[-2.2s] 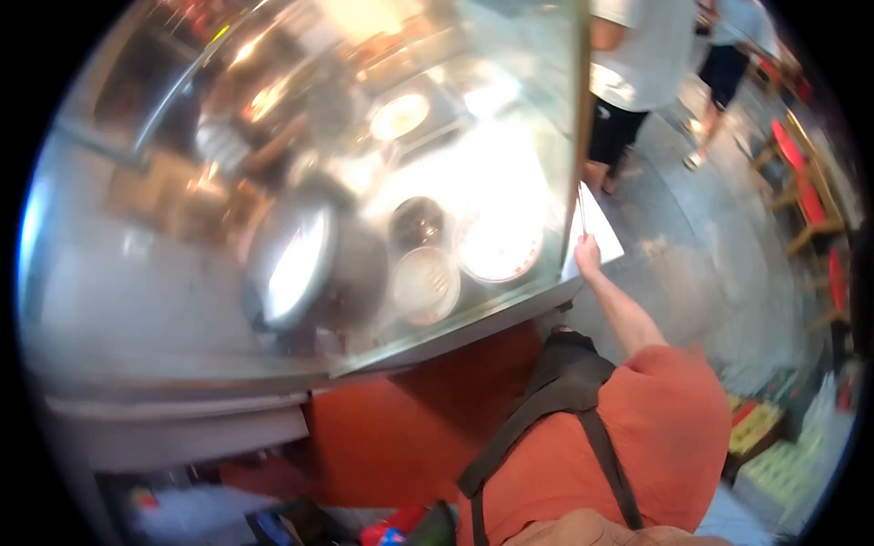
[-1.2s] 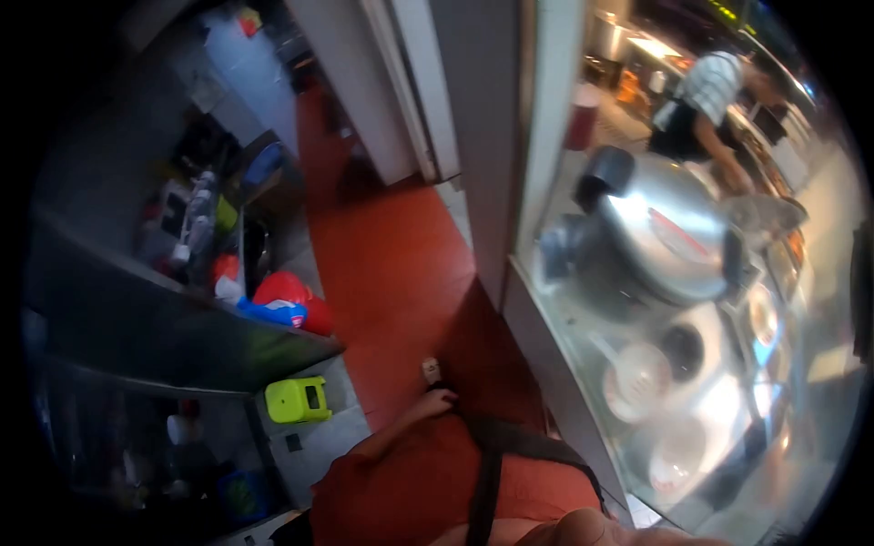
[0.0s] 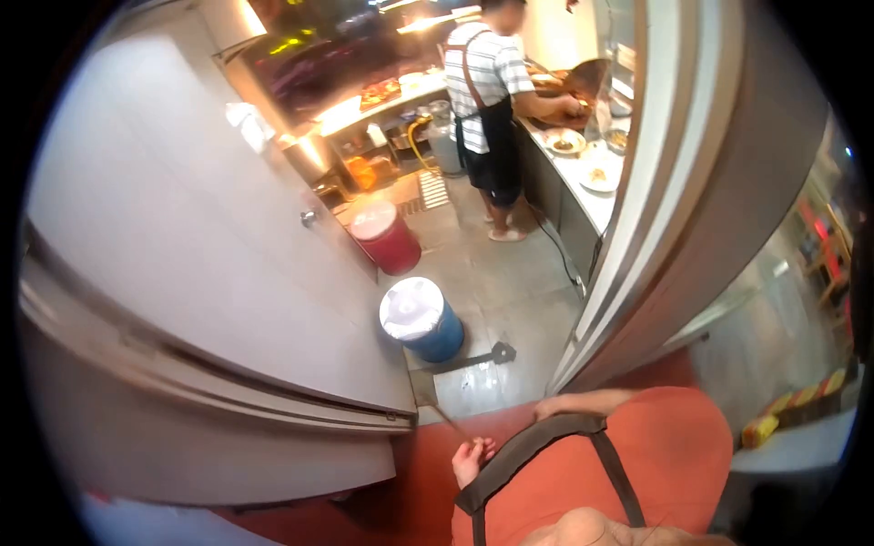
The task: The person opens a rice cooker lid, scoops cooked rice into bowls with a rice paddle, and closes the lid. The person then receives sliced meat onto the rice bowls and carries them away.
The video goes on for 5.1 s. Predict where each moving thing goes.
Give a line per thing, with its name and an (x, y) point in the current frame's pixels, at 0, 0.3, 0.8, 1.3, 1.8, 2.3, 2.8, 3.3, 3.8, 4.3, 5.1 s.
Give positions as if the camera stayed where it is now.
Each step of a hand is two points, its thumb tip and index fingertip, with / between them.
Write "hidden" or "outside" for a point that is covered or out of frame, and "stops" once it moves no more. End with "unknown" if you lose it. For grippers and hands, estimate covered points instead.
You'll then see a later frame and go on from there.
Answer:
wooden chopsticks: (449, 420) (451, 384) (483, 312) (539, 233) (588, 209) (615, 214) (626, 225) (612, 219) stops
left hand: (478, 442)/(481, 442) (456, 422)/(460, 410) (463, 345)/(473, 344) (521, 252)/(524, 259) (568, 224)/(569, 229) (599, 226)/(603, 231) (610, 244)/(610, 245) (596, 225)/(603, 224) (597, 231)/(607, 232) (559, 216)/(559, 230) (542, 118)/(547, 115)
right hand: (531, 430)/(539, 422) (531, 434)/(539, 433) (518, 380)/(520, 378) (548, 302)/(548, 318) (555, 310)/(555, 322) (543, 321)/(537, 334) (565, 301)/(563, 315) (570, 278)/(565, 292) (561, 266)/(564, 279) (543, 301)/(544, 304) (763, 165)/(766, 179)

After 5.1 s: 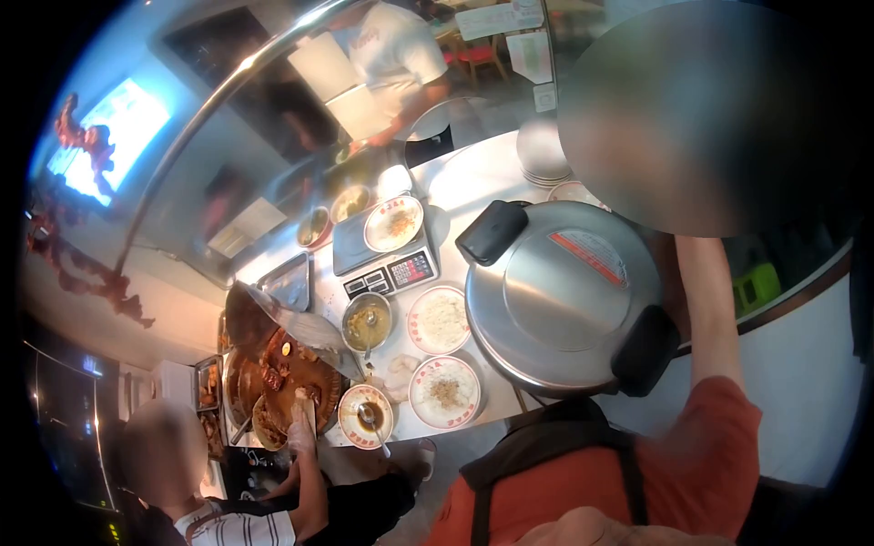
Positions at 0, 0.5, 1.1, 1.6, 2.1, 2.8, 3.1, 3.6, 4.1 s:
white bowl with red pattern: (544, 145) (544, 145) (544, 145) hidden hidden (552, 147) (560, 134) (548, 188) (490, 376)
left hand: (305, 421)/(299, 410) (399, 473)/(399, 469) (496, 490)/(504, 491) (477, 467)/(478, 467) (493, 484)/(493, 487) (511, 494)/(511, 496) (511, 497)/(512, 495) (482, 463)/(486, 461) (430, 428)/(442, 416)
right hand: (582, 151)/(589, 154) (600, 211)/(601, 206) (606, 207)/(610, 205) (600, 200)/(602, 203) (563, 155)/(562, 167) (576, 150)/(577, 160) (573, 131)/(579, 137) (607, 122)/(604, 133) (550, 319)/(549, 332)

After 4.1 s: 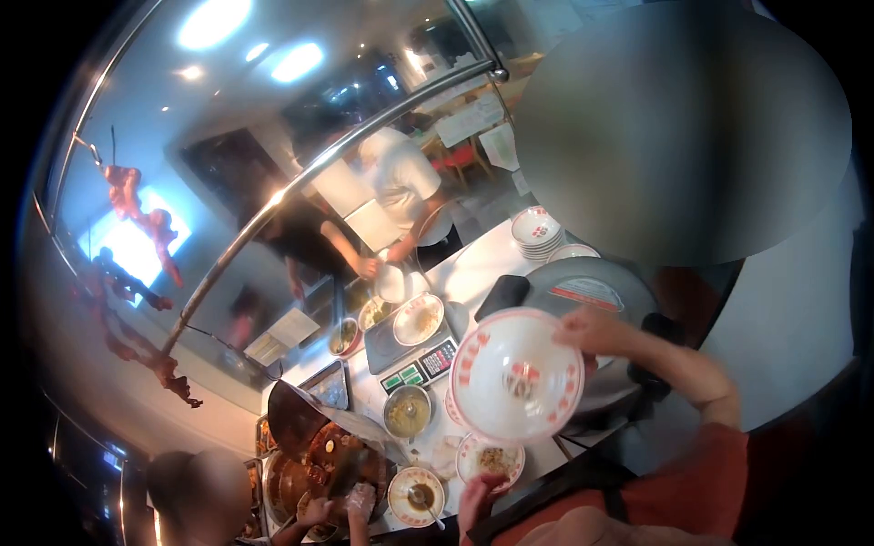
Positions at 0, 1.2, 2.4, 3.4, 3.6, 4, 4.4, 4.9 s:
rice cooker lid: (587, 295) (587, 295) hidden (418, 254) stops
white bowl with red pattern: (516, 375) (512, 488) hidden (512, 476) (506, 463) (508, 467) (517, 474) (514, 473)
white slotted rice paddle: hidden hidden hidden hidden hidden (565, 286) (563, 318) (545, 335)
left hand: (481, 484)/(491, 473) (473, 501)/(490, 486) unknown
right hand: (558, 337)/(562, 351) (680, 336)/(685, 350) unknown

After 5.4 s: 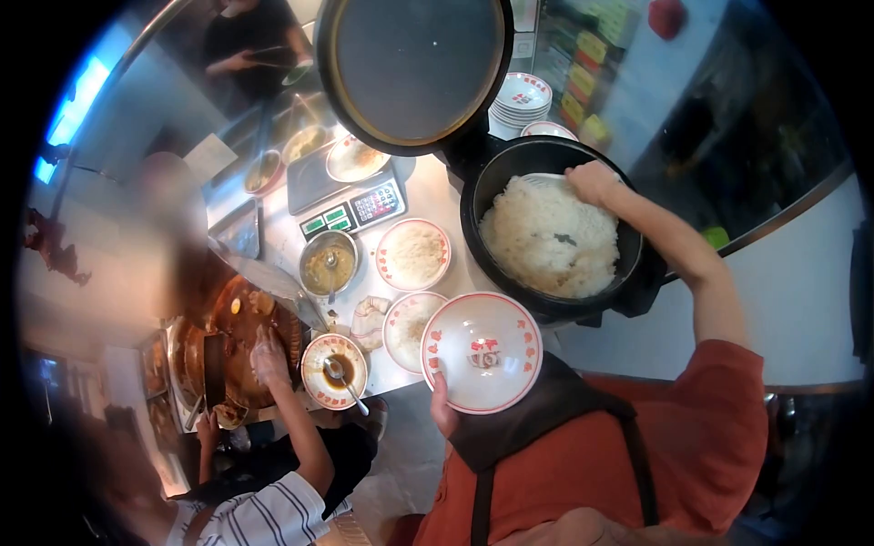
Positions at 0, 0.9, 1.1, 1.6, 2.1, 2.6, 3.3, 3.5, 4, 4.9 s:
white bowl with red pattern: (481, 352) (480, 352) (480, 351) (476, 351) (478, 346) (478, 349) (486, 344) (482, 341) (494, 258) (475, 267)
white slotted rice paddle: (550, 180) (560, 253) (554, 243) (565, 256) (591, 239) (577, 225) (565, 258) (569, 248) (613, 198) (578, 199)
left hand: (436, 373)/(451, 353) (434, 372)/(445, 352) (432, 374)/(443, 354) (426, 373)/(437, 351) (426, 371)/(437, 350) (419, 375)/(437, 348) (423, 374)/(434, 347) (417, 375)/(430, 345) (458, 281)/(439, 258) (409, 295)/(425, 271)
right hand: (579, 184)/(580, 183) (600, 254)/(598, 248) (580, 241)/(585, 236) (592, 249)/(598, 250) (580, 219)/(582, 217) (603, 216)/(607, 212) (570, 262)/(580, 265) (574, 254)/(583, 258) (619, 200)/(625, 211) (606, 199)/(607, 195)

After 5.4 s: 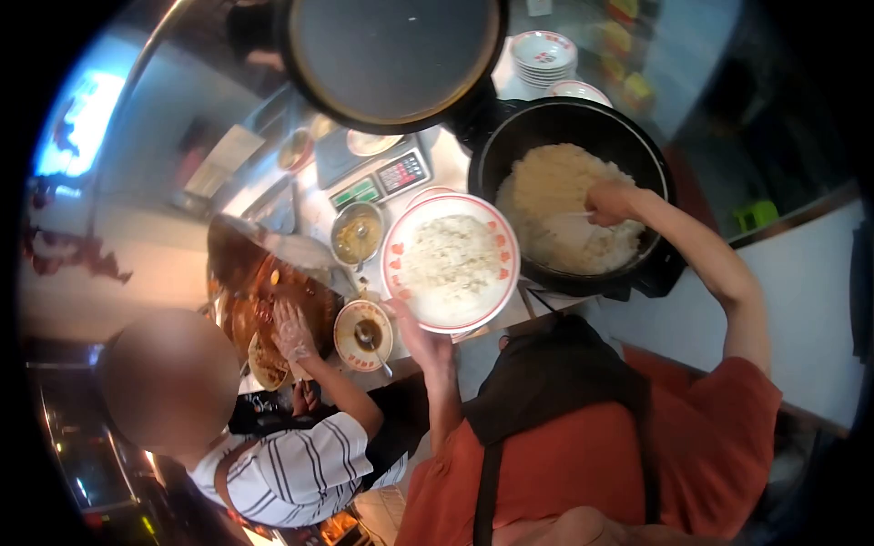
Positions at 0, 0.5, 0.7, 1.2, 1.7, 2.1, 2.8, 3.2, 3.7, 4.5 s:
white bowl with red pattern: (451, 262) (440, 261) (440, 264) (452, 272) (441, 284) (426, 306) (415, 315) (396, 273) (424, 183) (437, 161)
white slotted rice paddle: (569, 225) (578, 219) (581, 207) (503, 177) (536, 273) (527, 221) (572, 220) (658, 178) (659, 140) (578, 68)
left hand: (390, 303)/(406, 278) (396, 296)/(402, 277) (396, 294)/(403, 269) (404, 289)/(424, 261) (409, 307)/(428, 279) (406, 324)/(420, 298) (411, 343)/(415, 323) (395, 306)/(400, 292) (406, 210)/(407, 205) (439, 161)/(438, 171)
right hand: (597, 216)/(601, 213) (618, 210)/(629, 217) (624, 209)/(634, 218) (575, 192)/(575, 182) (622, 263)/(583, 246) (600, 227)/(564, 213) (606, 251)/(592, 234) (656, 249)/(655, 233) (683, 190)/(684, 173) (603, 91)/(601, 90)

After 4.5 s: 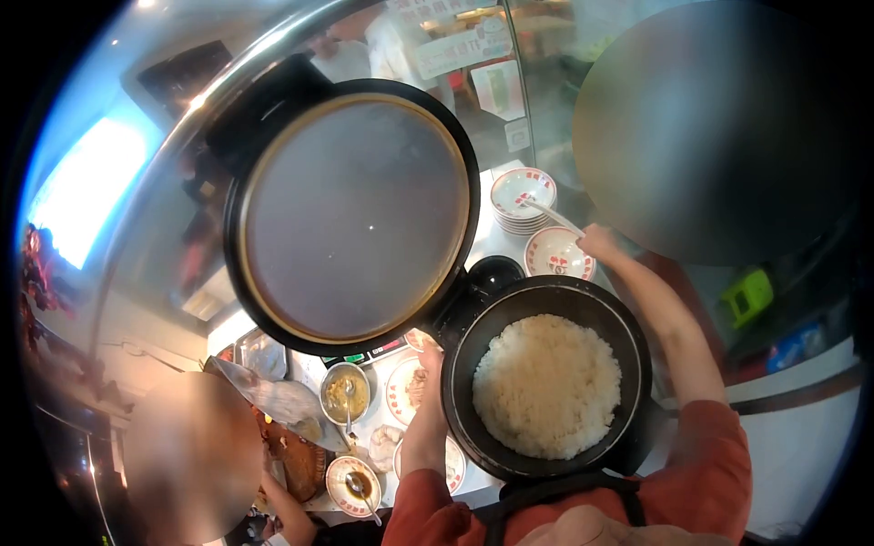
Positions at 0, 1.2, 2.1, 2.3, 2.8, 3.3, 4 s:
white bowl with red pattern: (559, 254) hidden (593, 404) (556, 450) (450, 504) (456, 496) (455, 495)
white slotted rice paddle: (557, 218) hidden (505, 343) (484, 395) (560, 323) (558, 347) (547, 412)
left hand: (421, 330)/(421, 336) (406, 453)/(400, 445) (521, 485)/(514, 428) (499, 502)/(499, 462) (405, 516)/(417, 497) (410, 509)/(426, 490) (407, 509)/(426, 486)
right hand: (583, 242)/(581, 239) (535, 212)/(527, 203) (561, 381)/(552, 367) (540, 420)/(529, 403) (583, 331)/(583, 322) (585, 347)/(589, 341) (564, 413)/(566, 407)

